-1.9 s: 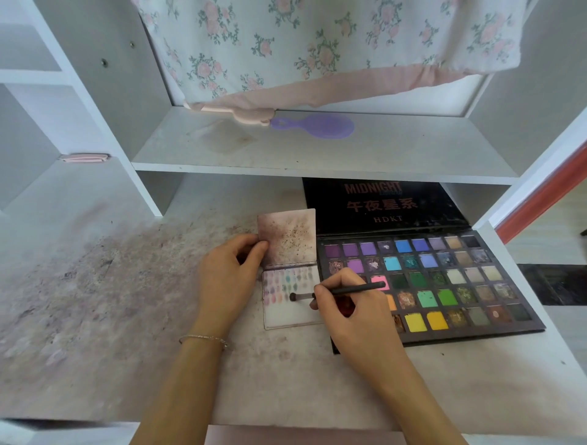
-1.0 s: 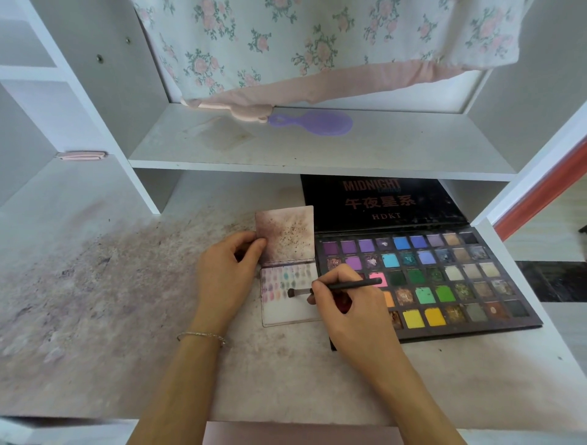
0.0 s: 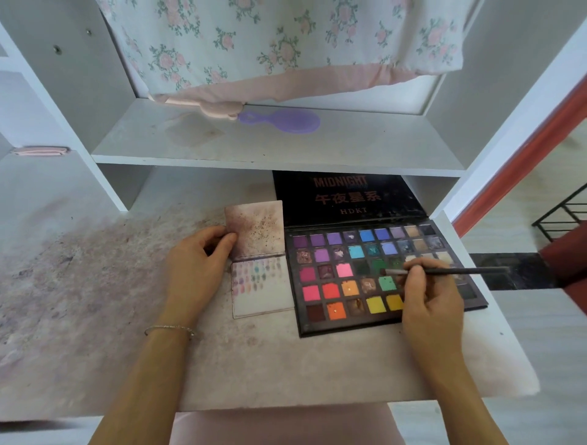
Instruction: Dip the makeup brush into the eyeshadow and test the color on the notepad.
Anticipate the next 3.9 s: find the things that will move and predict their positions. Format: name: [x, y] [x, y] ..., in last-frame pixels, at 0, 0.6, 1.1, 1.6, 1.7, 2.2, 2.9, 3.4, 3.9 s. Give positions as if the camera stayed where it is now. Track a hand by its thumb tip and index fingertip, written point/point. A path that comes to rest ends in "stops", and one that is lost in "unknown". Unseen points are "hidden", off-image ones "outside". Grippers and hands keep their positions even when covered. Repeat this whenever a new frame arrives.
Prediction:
black makeup brush: [445, 272] [452, 268] [451, 268] [394, 264] [353, 266] [299, 275] [296, 277] [294, 276] [390, 279]
right hand: [411, 266]/[401, 269] [423, 267]/[416, 281] [422, 266]/[415, 282] [355, 262]/[351, 271] [319, 265]/[315, 275] [273, 276]/[269, 273] [272, 279]/[268, 277] [274, 278]/[269, 275] [358, 267]/[345, 263]

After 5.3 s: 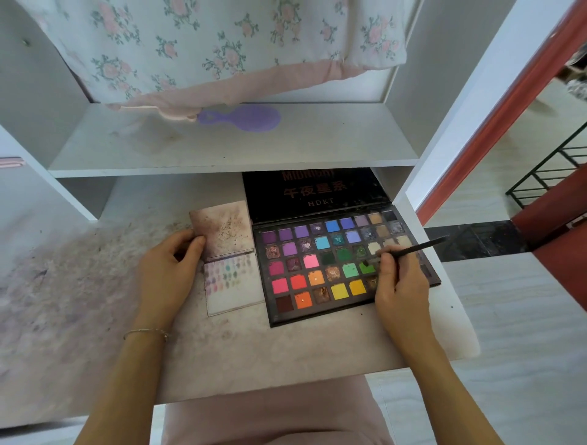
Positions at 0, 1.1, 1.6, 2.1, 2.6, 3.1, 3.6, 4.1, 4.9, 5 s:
black makeup brush: [405, 251] [267, 273] [265, 273] [264, 271] [325, 265] [449, 258] [441, 256] [436, 257] [286, 273] [286, 274]
right hand: [380, 255]/[376, 257] [244, 274]/[242, 271] [246, 276]/[246, 275] [248, 274]/[245, 274] [299, 262]/[289, 258] [421, 252]/[417, 248] [414, 252]/[407, 254] [405, 253]/[401, 251] [260, 270]/[259, 277] [260, 270]/[261, 276]

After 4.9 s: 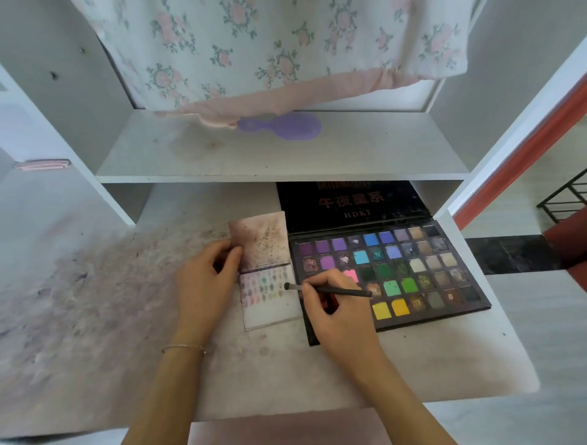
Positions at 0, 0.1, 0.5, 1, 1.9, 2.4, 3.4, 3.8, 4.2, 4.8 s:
black makeup brush: [328, 290] [329, 291] [324, 293] [323, 290] [349, 296] [457, 295] [509, 284] [509, 286] [415, 283] [325, 288]
right hand: [300, 285]/[300, 292] [301, 285]/[302, 292] [300, 288]/[301, 294] [299, 287]/[300, 288] [319, 282]/[310, 281] [430, 278]/[427, 264] [477, 276]/[467, 273] [479, 277]/[470, 273] [380, 277]/[373, 278] [300, 284]/[292, 280]

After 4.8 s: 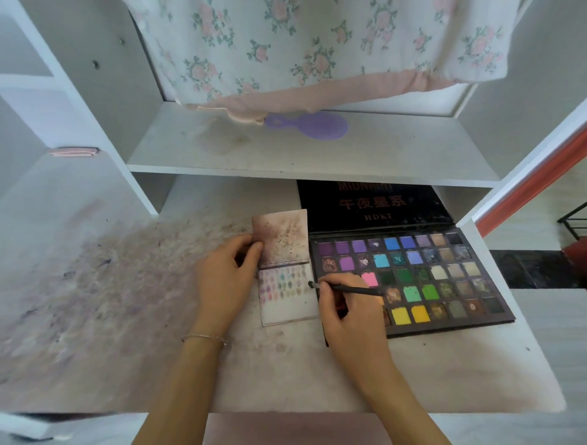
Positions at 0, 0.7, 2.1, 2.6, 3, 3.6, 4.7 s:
black makeup brush: [346, 289] [340, 290] [387, 309] [401, 305] [323, 317] [297, 322] [295, 322]
small notepad with color swatches: [284, 265] [284, 265] [283, 266] [277, 269] [264, 273] [268, 280] [268, 280]
left hand: [257, 242]/[259, 236] [258, 240]/[261, 236] [256, 241]/[262, 241] [249, 245]/[256, 243] [232, 251]/[240, 247] [240, 255]/[244, 249] [240, 255]/[244, 249]
right hand: [321, 283]/[312, 279] [317, 285]/[312, 283] [355, 308]/[347, 311] [361, 303]/[361, 303] [293, 315]/[289, 315] [271, 321]/[273, 327] [269, 323]/[273, 329]

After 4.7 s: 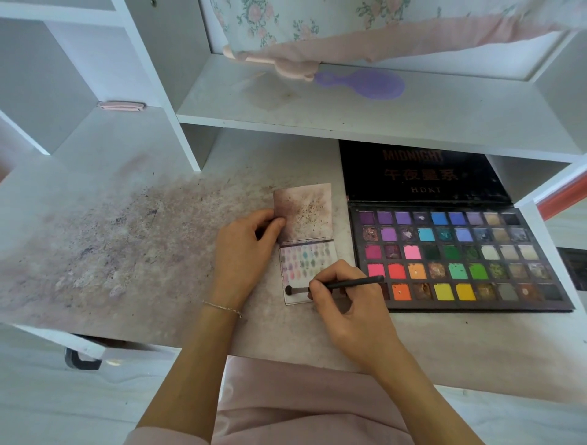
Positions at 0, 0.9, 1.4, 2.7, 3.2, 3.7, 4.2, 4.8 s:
black makeup brush: [335, 284] [488, 292] [462, 291] [350, 284] [352, 284] [414, 288] [497, 279] [487, 283]
left hand: [280, 215]/[285, 211] [286, 218]/[291, 212] [287, 220]/[293, 217] stops
right hand: [309, 282]/[312, 289] [444, 282]/[438, 279] [424, 288]/[422, 289] [323, 285]/[322, 288] [324, 285]/[322, 288] [372, 276]/[371, 271] [462, 277]/[449, 280] [449, 277]/[444, 286]

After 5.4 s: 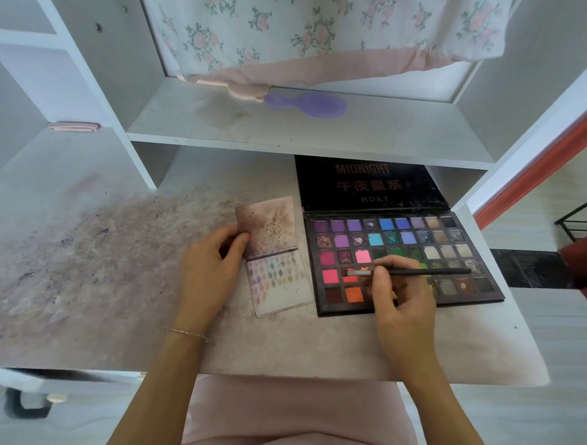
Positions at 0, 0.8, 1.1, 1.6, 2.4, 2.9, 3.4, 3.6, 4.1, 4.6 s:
black makeup brush: [407, 272] [309, 277] [309, 278] [309, 278] [378, 279] [464, 304] [453, 303] [456, 304] [350, 277] [328, 276]
right hand: [371, 265]/[371, 265] [285, 282]/[285, 288] [286, 283]/[286, 292] [285, 283]/[285, 290] [348, 272]/[335, 265] [425, 288]/[426, 285] [416, 289]/[417, 295] [418, 292]/[417, 298] [326, 275]/[318, 274] [309, 274]/[302, 280]

